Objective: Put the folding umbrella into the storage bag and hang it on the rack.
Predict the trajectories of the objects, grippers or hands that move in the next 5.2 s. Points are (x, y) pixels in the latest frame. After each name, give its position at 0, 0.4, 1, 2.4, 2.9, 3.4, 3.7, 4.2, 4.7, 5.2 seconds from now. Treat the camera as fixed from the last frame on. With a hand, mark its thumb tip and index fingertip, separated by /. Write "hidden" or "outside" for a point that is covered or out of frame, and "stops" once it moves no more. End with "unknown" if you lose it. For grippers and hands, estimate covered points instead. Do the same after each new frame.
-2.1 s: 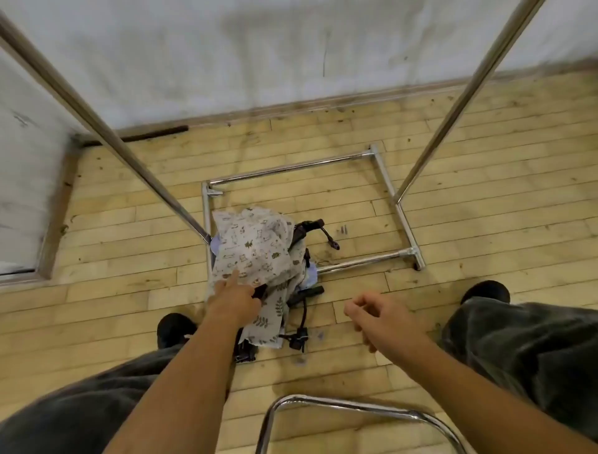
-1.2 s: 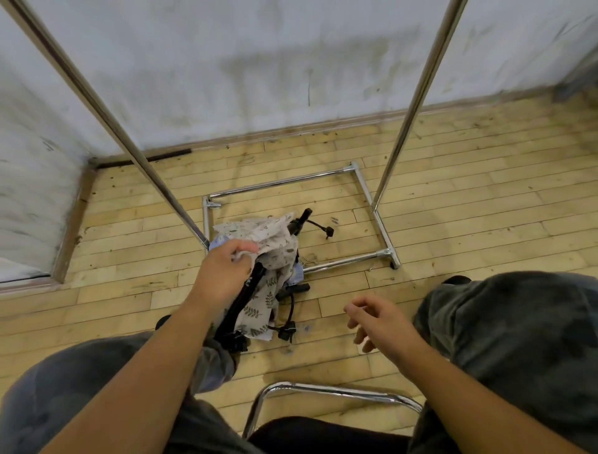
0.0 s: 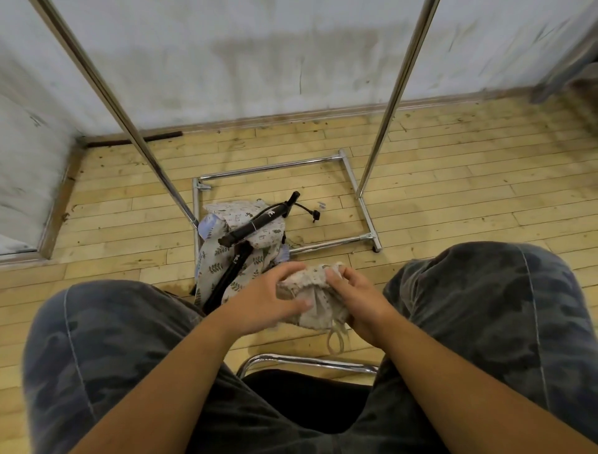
animal-print drawstring bag: (313, 298) (311, 287) (310, 292) (321, 278) (322, 270) (326, 267) (326, 265) (318, 265) (299, 260) (319, 259)
black hand pump with hose (umbrella-like): (254, 224) (254, 224) (254, 224) (254, 224) (254, 224) (254, 224) (254, 224) (254, 224) (254, 224) (259, 210)
left hand: (313, 301)/(309, 264) (297, 274)/(293, 274) (253, 267)/(275, 273) (306, 263)/(311, 238) (306, 269)/(313, 244) (314, 268)/(315, 247) (308, 270)/(315, 244) (308, 273)/(316, 234) (281, 240)/(278, 210) (247, 230)/(228, 226)
right hand: (325, 272)/(319, 278) (322, 287)/(323, 267) (357, 281)/(359, 270) (360, 272)/(360, 280) unknown

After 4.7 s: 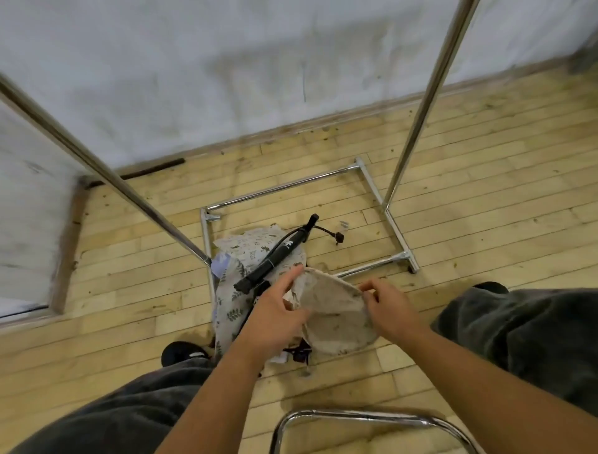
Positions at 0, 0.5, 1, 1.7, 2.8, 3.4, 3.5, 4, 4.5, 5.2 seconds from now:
animal-print drawstring bag: (335, 314) (356, 306) (370, 298) (386, 376) (384, 400) (359, 391) (357, 384) (320, 363) (302, 376) (297, 383)
black hand pump with hose (umbrella-like): (276, 257) (281, 254) (290, 257) (297, 287) (391, 322) (396, 316) (400, 309) (435, 283) (437, 273) (426, 284)
left hand: (312, 302)/(304, 261) (267, 273)/(245, 269) (282, 288)/(271, 289) (290, 313)/(262, 342) (316, 344)/(296, 334) (303, 367)/(320, 344) (305, 365)/(317, 328) (297, 361)/(284, 308) (289, 363)/(258, 325) (317, 362)/(265, 318)
right hand: (361, 290)/(356, 294) (377, 286)/(366, 281) (381, 298)/(373, 295) (365, 351)/(361, 300) (393, 363)/(391, 341) (401, 352)/(386, 340) (407, 337)/(394, 328) (457, 306)/(441, 305) (500, 296)/(459, 288) (506, 300)/(465, 296)

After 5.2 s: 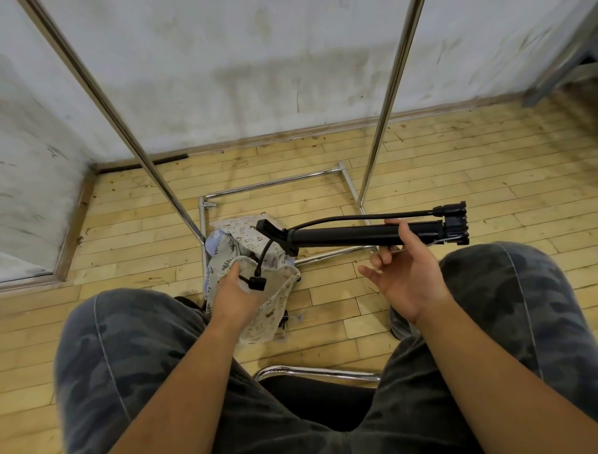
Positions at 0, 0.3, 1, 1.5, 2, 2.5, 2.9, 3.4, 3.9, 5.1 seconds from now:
animal-print drawstring bag: (268, 301) (272, 299) (274, 305) (273, 300) (274, 299) (282, 275) (297, 277) (312, 296) (316, 301) (317, 296)
black hand pump with hose (umbrella-like): (366, 235) (361, 238) (345, 255) (343, 257) (339, 258) (326, 276) (329, 287) (336, 284) (308, 273) (283, 265)
left hand: (282, 279)/(247, 260) (274, 284)/(251, 258) (265, 281)/(250, 238) (264, 277)/(251, 237) (258, 283)/(252, 239) (278, 292)/(282, 241) (290, 293)/(296, 243) (303, 309)/(320, 256) (327, 288)/(318, 260) (304, 274)/(296, 253)
right hand: (399, 223)/(377, 224) (392, 225)/(373, 224) (374, 249)/(361, 238) (367, 261)/(362, 249) (361, 270)/(360, 266) (327, 291)/(322, 281) (321, 301)/(312, 280) (322, 297)/(322, 282) (309, 299)/(325, 275) (332, 327)/(342, 290)

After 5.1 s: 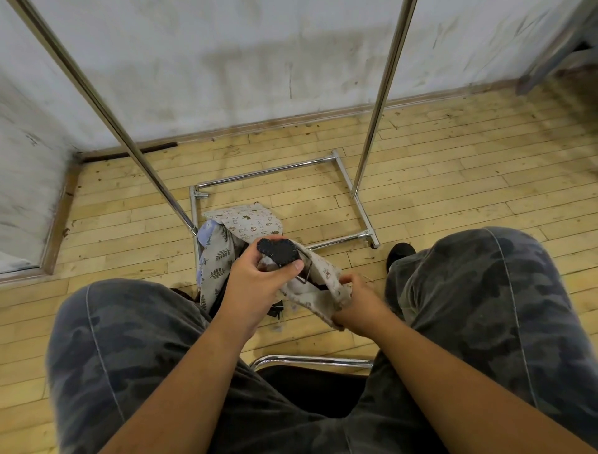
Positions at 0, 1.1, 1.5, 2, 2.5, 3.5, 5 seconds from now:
animal-print drawstring bag: (313, 286) (315, 280) (312, 287) (311, 283) (305, 288) (311, 281) (325, 323)
black hand pump with hose (umbrella-like): (278, 255) (271, 257) (269, 267) (276, 274) (286, 279) (323, 298) (323, 292)
left hand: (301, 264)/(292, 242) (294, 263)/(279, 240) (283, 264)/(269, 254) (253, 258)/(259, 252) (267, 252)/(266, 251) (284, 255)/(293, 248) (284, 289)/(274, 307)
right hand: (328, 316)/(337, 280) (357, 266)/(352, 277) (347, 268)/(346, 271) (352, 266)/(352, 270) (329, 269)/(324, 272) (320, 270)/(331, 280) (332, 289)/(350, 289)

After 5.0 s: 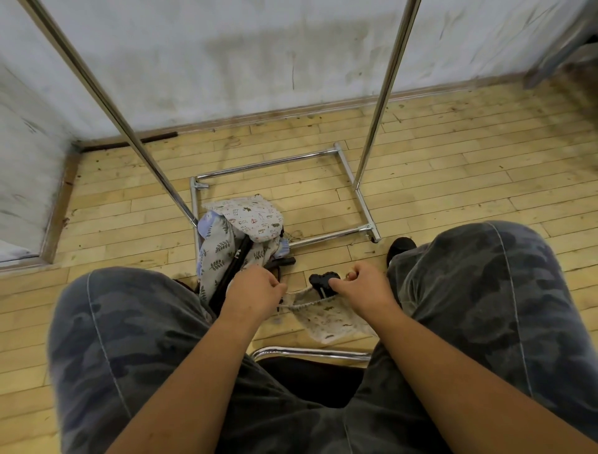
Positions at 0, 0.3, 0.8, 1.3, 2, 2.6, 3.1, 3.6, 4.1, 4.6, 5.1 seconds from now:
animal-print drawstring bag: (325, 315) (322, 304) (321, 271) (326, 311) (324, 285) (307, 279) (300, 266) (300, 287) (308, 287) (309, 324) (314, 305)
black hand pump with hose (umbrella-like): (323, 285) (322, 299) (319, 281) (300, 297) (313, 294) (317, 295) (314, 293) (311, 291) (309, 289) (301, 304) (323, 295)
left hand: (284, 281)/(274, 299) (290, 269)/(290, 292) (311, 273)/(292, 282) (311, 307)/(301, 286) (311, 301)/(296, 305) (307, 289)/(304, 280) (305, 290)/(317, 287) (301, 287)/(310, 285) (297, 263)/(302, 262) (304, 274)/(313, 263) (316, 269)/(325, 257)
right hand: (333, 282)/(350, 282) (330, 301)/(346, 294) (331, 269)/(348, 279) (330, 266)/(321, 275) (337, 253)/(332, 257) (307, 293)/(302, 287) (297, 286)/(305, 296) (302, 282)/(297, 297) (322, 268)/(304, 262) (321, 284)/(317, 280) (305, 296)/(299, 280)

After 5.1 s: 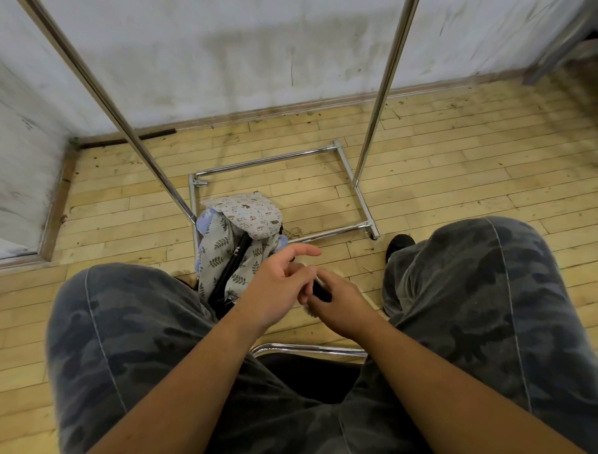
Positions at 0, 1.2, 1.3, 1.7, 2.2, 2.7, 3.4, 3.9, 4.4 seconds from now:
animal-print drawstring bag: (312, 301) (320, 325) (324, 321) (303, 268) (232, 194) (87, 15) outside (113, 15) (113, 15)
black hand pump with hose (umbrella-like): (320, 291) (316, 309) (315, 310) (301, 259) (220, 148) outside outside outside outside
left hand: (314, 265)/(323, 253) (328, 282)/(334, 261) (325, 281)/(332, 259) (295, 226)/(294, 203) (158, 36)/(145, 11) outside outside outside/(75, 10) (143, 187)/(142, 188)
right hand: (303, 292)/(297, 277) (305, 288)/(300, 284) (309, 295)/(298, 281) (294, 227)/(291, 236) (203, 31)/(198, 64) outside outside outside (253, 59)/(249, 62)

